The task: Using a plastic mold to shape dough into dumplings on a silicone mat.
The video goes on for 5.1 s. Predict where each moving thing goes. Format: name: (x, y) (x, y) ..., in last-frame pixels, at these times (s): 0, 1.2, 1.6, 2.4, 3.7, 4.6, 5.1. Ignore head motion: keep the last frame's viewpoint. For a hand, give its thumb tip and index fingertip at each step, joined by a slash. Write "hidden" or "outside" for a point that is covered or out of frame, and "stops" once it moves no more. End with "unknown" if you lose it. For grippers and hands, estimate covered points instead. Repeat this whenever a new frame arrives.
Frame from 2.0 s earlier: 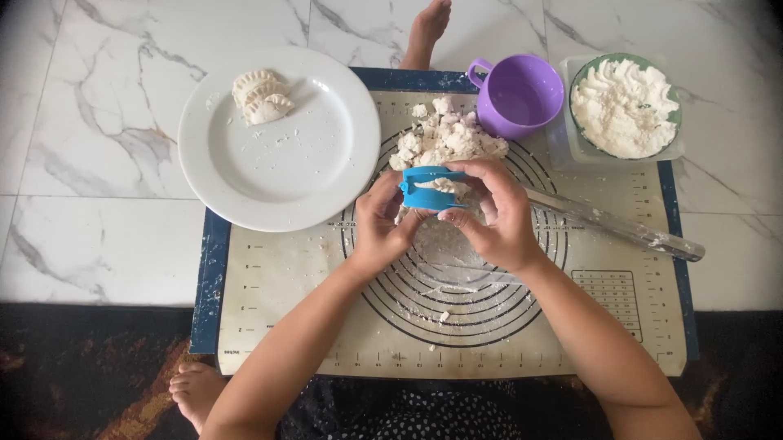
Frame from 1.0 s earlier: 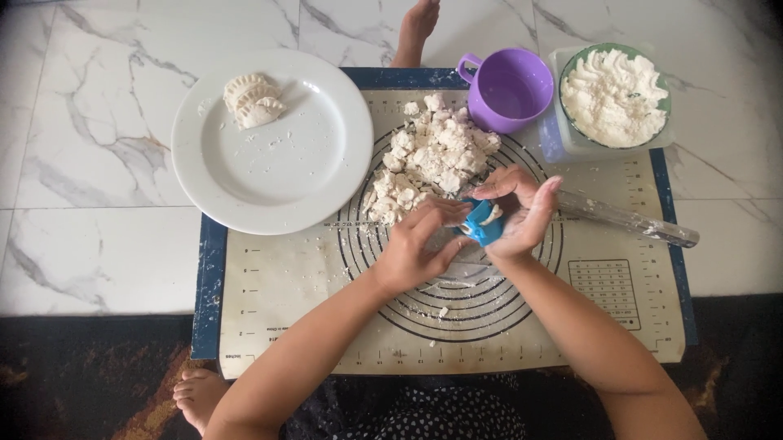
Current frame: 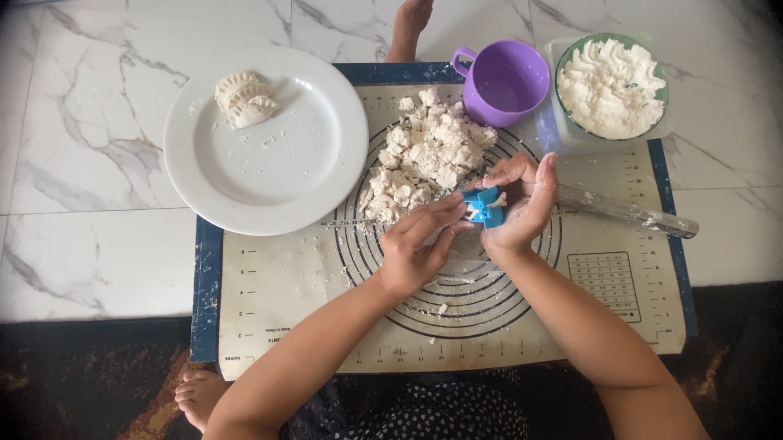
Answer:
blue plastic dumpling mold: (485, 208) (423, 190) (399, 162) (385, 158) (421, 165) (423, 184) (424, 191)
white crimped dumpling: hidden hidden hidden hidden (422, 182) (431, 199) (427, 203)
left hand: (464, 220)/(464, 212) (398, 180)/(424, 161) (371, 167)/(395, 150) (367, 164)/(400, 150) (402, 179)/(410, 148) (426, 189)/(433, 164) (426, 187)/(434, 173)
right hand: (562, 161)/(508, 190) (438, 180)/(430, 156) (433, 184)/(423, 180) (406, 206)/(410, 205) (448, 173)/(448, 166) (441, 168)/(434, 162) (446, 168)/(440, 165)

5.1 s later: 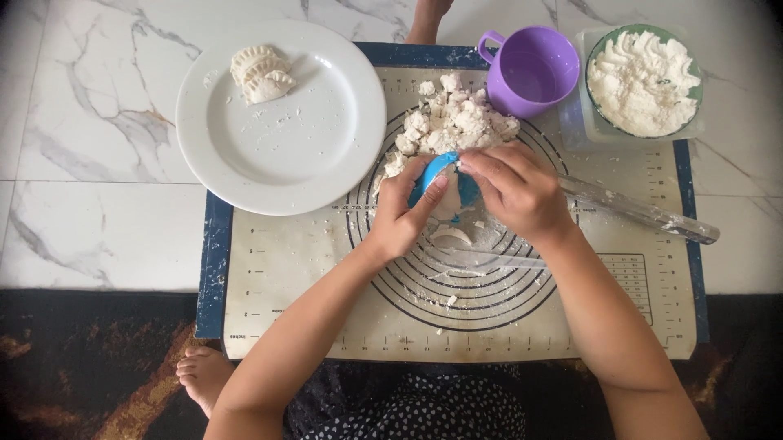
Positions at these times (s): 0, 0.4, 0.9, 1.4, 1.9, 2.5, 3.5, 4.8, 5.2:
blue plastic dumpling mold: (443, 182) (437, 169) (419, 152) (426, 146) (430, 140) (442, 144) (437, 150) (426, 174) (428, 176)
white crimped dumpling: (445, 194) (431, 180) (407, 165) (409, 154) (418, 158) (429, 163) (429, 166) (417, 185) (419, 189)
left hand: (445, 178)/(454, 164) (422, 159)/(434, 145) (402, 142)/(411, 135) (427, 161)/(410, 131) (400, 150)/(413, 131) (409, 161)/(425, 140) (400, 150)/(417, 161) (403, 161)/(431, 153) (405, 161)/(422, 172)
right hand: (468, 159)/(461, 155) (481, 145)/(475, 137) (443, 182)/(438, 172) (443, 184)/(444, 170) (437, 186)/(431, 161) (427, 190)/(430, 153) (433, 186)/(435, 158) (422, 210)/(429, 181) (421, 208)/(432, 179)

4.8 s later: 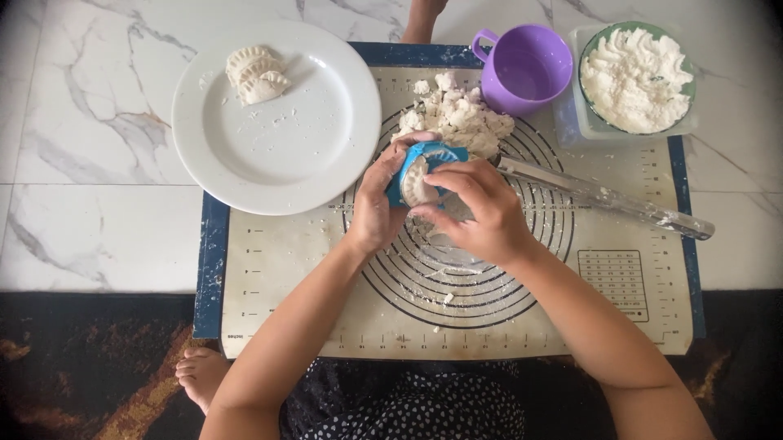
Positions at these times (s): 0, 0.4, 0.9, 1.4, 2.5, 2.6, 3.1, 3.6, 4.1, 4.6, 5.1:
blue plastic dumpling mold: (426, 171) (427, 173) (427, 171) (391, 157) (394, 173) (393, 174) (398, 178) (395, 179) (395, 182) (394, 182) (386, 188)
white crimped dumpling: (417, 182) (419, 187) (421, 183) (383, 162) (387, 181) (385, 181) (385, 184) (385, 185) (386, 190) (391, 191) (393, 198)
clear plastic knife: hidden hidden hidden (473, 253) (418, 209) (418, 209) (413, 213) (412, 215) (411, 217) (406, 222) (411, 229)
left hand: (403, 159)/(431, 150) (405, 158)/(421, 170) (404, 154)/(424, 168) (347, 129)/(376, 129) (380, 160)/(401, 158) (379, 161)/(400, 161) (372, 159)/(400, 161) (367, 163)/(396, 154) (365, 170)/(394, 161) (370, 176)/(393, 167) (375, 217)/(383, 159)
right hand: (422, 207)/(428, 178) (421, 205)/(431, 176) (425, 201)/(433, 173) (459, 274)/(468, 248) (459, 200)/(414, 197) (458, 199)/(411, 194) (452, 206)/(405, 198) (448, 210)/(406, 203) (448, 217)/(406, 205) (434, 227)/(401, 216) (424, 234)/(413, 224)

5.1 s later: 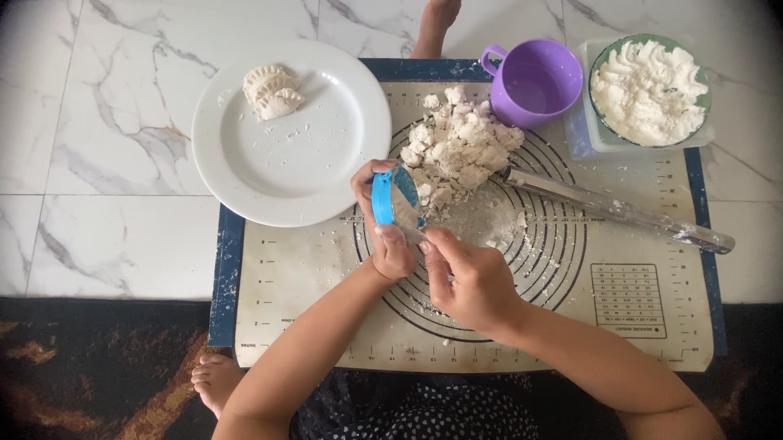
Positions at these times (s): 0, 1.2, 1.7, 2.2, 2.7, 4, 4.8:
blue plastic dumpling mold: (395, 200) (403, 214) (415, 215) (417, 193) (384, 175) (413, 184) (409, 188)
white crimped dumpling: (404, 209) hidden hidden (436, 217) (461, 229) (474, 191) (429, 163)
clear plastic knife: (421, 241) (449, 237) (459, 220) (468, 201) (484, 163) hidden hidden
left hand: (385, 229)/(393, 172) (430, 240)/(406, 208) (441, 244)/(418, 212) (398, 206)/(428, 163) (355, 166)/(375, 158) (430, 178)/(430, 160) (433, 175)/(428, 151)
right hand: (433, 245)/(422, 236) (444, 243)/(431, 241) (450, 226)/(436, 218) (457, 207)/(445, 209) (491, 175)/(495, 170) (486, 194)/(477, 163) (500, 172)/(486, 151)

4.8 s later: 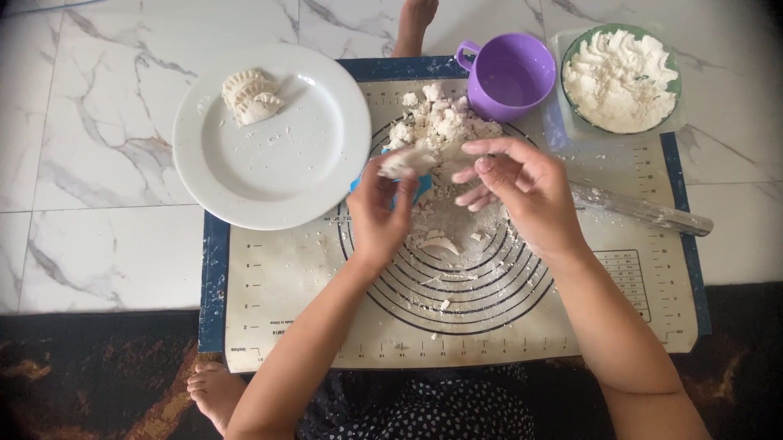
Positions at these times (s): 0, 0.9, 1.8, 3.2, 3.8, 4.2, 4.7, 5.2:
blue plastic dumpling mold: (394, 183) (394, 183) (394, 183) (386, 184) (407, 195) (411, 201) (408, 208) (398, 200)
white crimped dumpling: (410, 161) (276, 123) (269, 122) stops
clear plastic knife: hidden (479, 187) (473, 174) (440, 169) (435, 173) (432, 176) (437, 185) (435, 183)
left hand: (415, 173)/(409, 150) (267, 125)/(258, 119) (311, 134)/(277, 103) (365, 182)/(388, 138) (388, 183)/(416, 160) (399, 184)/(424, 164) (413, 190)/(436, 181) (382, 176)/(422, 170)
right hand: (479, 166)/(465, 147) (486, 156)/(486, 138) (489, 170)/(506, 170) (445, 176)/(444, 164) (450, 178)/(446, 171) (445, 181)/(442, 175) (459, 181)/(444, 179) (454, 181)/(445, 183)

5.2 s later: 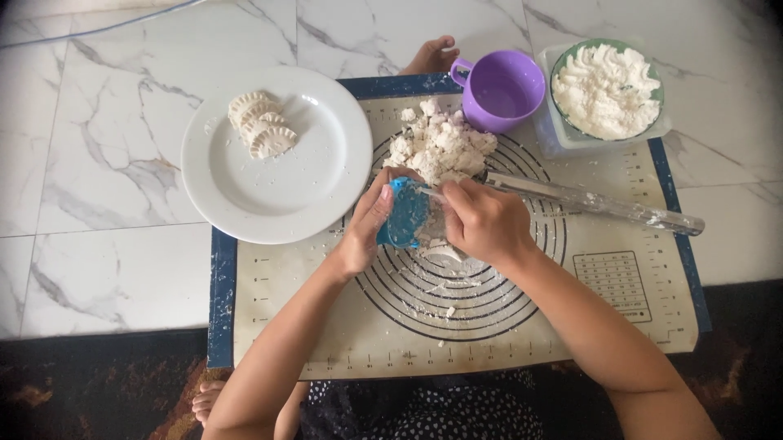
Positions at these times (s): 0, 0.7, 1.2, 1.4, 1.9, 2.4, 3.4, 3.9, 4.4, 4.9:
blue plastic dumpling mold: (403, 213) (402, 212) (398, 211) (397, 211) (400, 214) (373, 207) (384, 201) (384, 200) (387, 214) (389, 215)
clear plastic knife: (436, 196) (428, 214) (441, 193) (438, 192) (435, 192) (431, 214) (441, 213) (421, 225) hidden hidden
left hand: (387, 190)/(423, 183) (400, 203)/(420, 181) (391, 200)/(414, 188) (388, 197)/(416, 188) (399, 202)/(420, 185) (363, 198)/(375, 185) (372, 194)/(404, 161) (406, 185)/(400, 158) (386, 215)/(421, 182) (390, 216)/(424, 186)
right hand: (454, 192)/(445, 195) (441, 206)/(439, 210) (442, 192)/(452, 189) (440, 191)/(448, 187) (443, 192)/(443, 192) (424, 212)/(435, 214) (436, 217)/(449, 209) (415, 224)/(434, 227) (406, 244)/(424, 247) (405, 242)/(417, 251)

